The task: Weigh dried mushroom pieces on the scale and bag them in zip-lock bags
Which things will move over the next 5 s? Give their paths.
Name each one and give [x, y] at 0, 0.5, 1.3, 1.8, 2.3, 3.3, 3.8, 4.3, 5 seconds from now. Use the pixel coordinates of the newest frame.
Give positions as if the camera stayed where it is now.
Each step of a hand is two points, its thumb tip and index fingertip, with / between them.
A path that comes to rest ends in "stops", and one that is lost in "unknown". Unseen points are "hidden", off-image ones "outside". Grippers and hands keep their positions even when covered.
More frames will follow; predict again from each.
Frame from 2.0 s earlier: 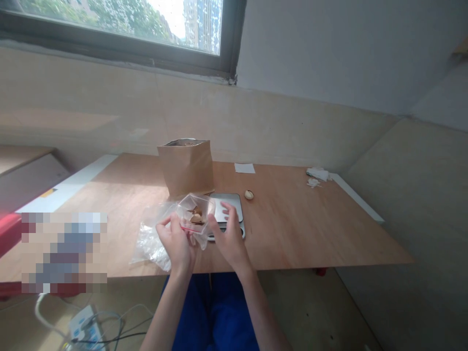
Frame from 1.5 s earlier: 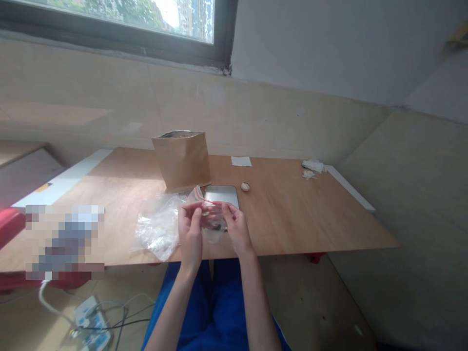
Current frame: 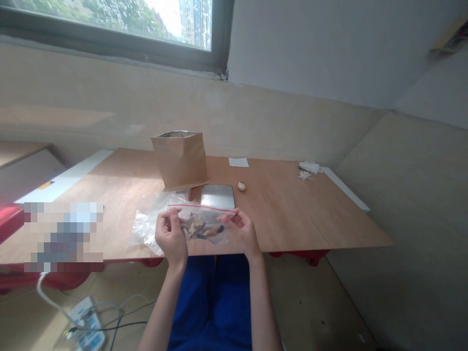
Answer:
clear zip-lock bag with red seal: [203, 225] [212, 223] [215, 224] [217, 220] [219, 222] [216, 224] [217, 226] stops
left hand: [176, 209]/[181, 212] [184, 210]/[186, 210] [187, 211]/[189, 211] [192, 207]/[193, 208] [192, 211]/[194, 213] [193, 210]/[194, 216] [202, 215]/[203, 214] [204, 217]/[203, 216] [205, 218]/[204, 218]
right hand: [224, 216]/[224, 217] [245, 206]/[232, 213] [247, 208]/[240, 212] [247, 209]/[241, 209] [249, 209]/[243, 211] [239, 211]/[235, 214] [237, 211]/[232, 210] [241, 212]/[235, 213] [232, 216]/[228, 216]

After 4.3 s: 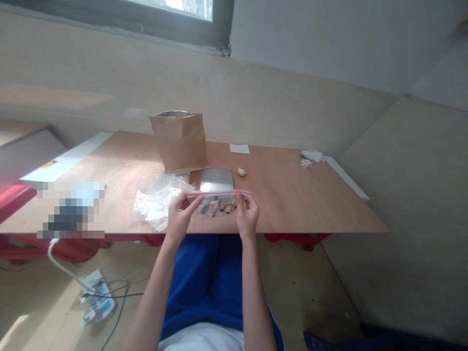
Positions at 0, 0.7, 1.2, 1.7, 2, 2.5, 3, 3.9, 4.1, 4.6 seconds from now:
left hand: [201, 196]/[200, 196] [203, 197]/[202, 198] [209, 200]/[209, 196] [209, 201]/[208, 200] [206, 201]/[205, 199] [209, 202]/[207, 199] [207, 202]/[207, 200] [211, 201]/[212, 202] [210, 200]/[212, 200] [182, 192]/[201, 198]
right hand: [238, 193]/[233, 195] [229, 197]/[225, 197] [232, 198]/[229, 200] [225, 201]/[224, 201] [224, 201]/[224, 202] [217, 202]/[218, 201] [218, 201]/[218, 203] [215, 201]/[215, 203] [217, 199]/[216, 201] [238, 192]/[227, 202]

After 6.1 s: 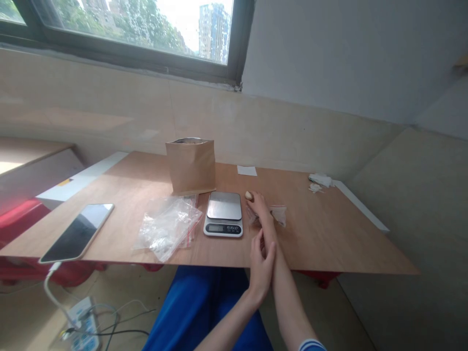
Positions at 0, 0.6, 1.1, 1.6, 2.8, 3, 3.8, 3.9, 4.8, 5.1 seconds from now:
brown kraft paper pouch: [192, 167] [192, 167] [192, 167] [188, 168] [194, 180] stops
pale round dried mushroom piece: [249, 196] [232, 194] hidden hidden hidden hidden [228, 195] stops
dark dried mushroom pieces: hidden hidden hidden hidden hidden hidden [216, 170] [224, 171] [227, 192] [220, 204]
left hand: [272, 242]/[265, 228] [270, 234]/[254, 224] [246, 224]/[240, 232] [227, 206]/[223, 210] [247, 239]/[242, 235] [221, 238]/[219, 228] [191, 192]/[182, 179] [190, 191]/[181, 180] [189, 192]/[179, 183] [189, 192]/[180, 187]
right hand: [248, 199]/[247, 192] [233, 197]/[230, 191] [214, 176]/[212, 159] [197, 149]/[196, 150] unknown

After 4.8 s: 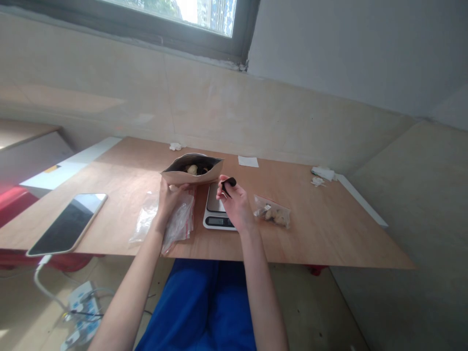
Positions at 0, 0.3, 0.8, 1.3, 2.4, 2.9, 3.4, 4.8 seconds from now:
brown kraft paper pouch: [192, 172] [192, 172] [194, 173] [196, 176] [199, 178] [200, 178] stops
dark dried mushroom pieces: [229, 185] [221, 197] stops
right hand: [224, 183]/[219, 179] [221, 198]/[218, 193] [225, 202]/[218, 193] [236, 185]/[228, 182] [193, 190]/[191, 189] [197, 177]/[192, 180] [201, 182]/[195, 177] [240, 201]/[236, 198]

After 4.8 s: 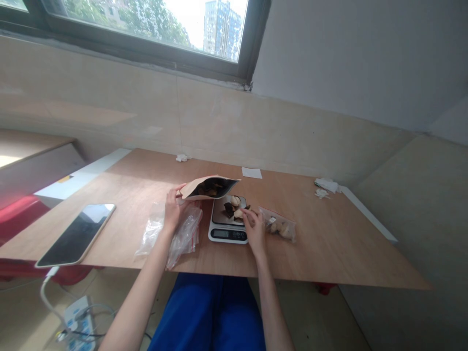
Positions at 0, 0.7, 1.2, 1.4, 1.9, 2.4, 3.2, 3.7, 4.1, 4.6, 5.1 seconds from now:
brown kraft paper pouch: [208, 188] [209, 189] [208, 189] [210, 189] [209, 191] [210, 193] [209, 192] [204, 184] [197, 170] stops
dark brown dried mushroom piece: hidden hidden hidden hidden hidden hidden [216, 209] [226, 193] [222, 212] [226, 213] [226, 213]
left hand: [189, 196]/[185, 186] [192, 196]/[186, 187] [192, 197]/[187, 187] [190, 198]/[188, 188] [189, 198]/[188, 188] [191, 200]/[189, 188] [191, 200]/[189, 188] [189, 195]/[182, 188] [181, 189]/[176, 184] [158, 181]/[163, 176] [154, 194]/[158, 189]
right hand: [245, 214]/[241, 210] [247, 192]/[237, 188] [207, 192]/[203, 191] unknown

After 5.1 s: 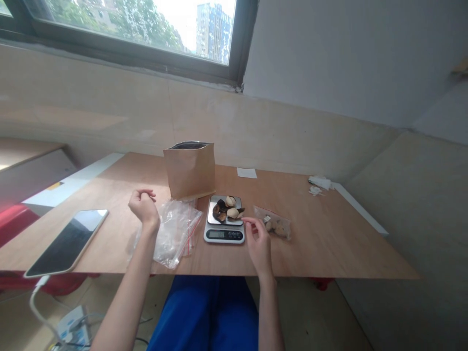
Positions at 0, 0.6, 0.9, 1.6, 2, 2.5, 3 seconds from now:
clear zip-lock bag with red seal: [179, 229] [179, 229] [178, 231] [208, 224] [200, 219] [194, 217] [202, 215]
left hand: [148, 197]/[152, 192] [165, 209]/[172, 206] [192, 234]/[188, 235] [193, 224]/[195, 220] [190, 207]/[193, 202] [184, 202]/[186, 204] [189, 202]/[189, 207]
right hand: [249, 223]/[242, 221] [250, 223]/[245, 222] [249, 224]/[243, 223] [230, 229]/[228, 234] [238, 217]/[241, 207] [238, 216]/[237, 212] [232, 211]/[234, 204]

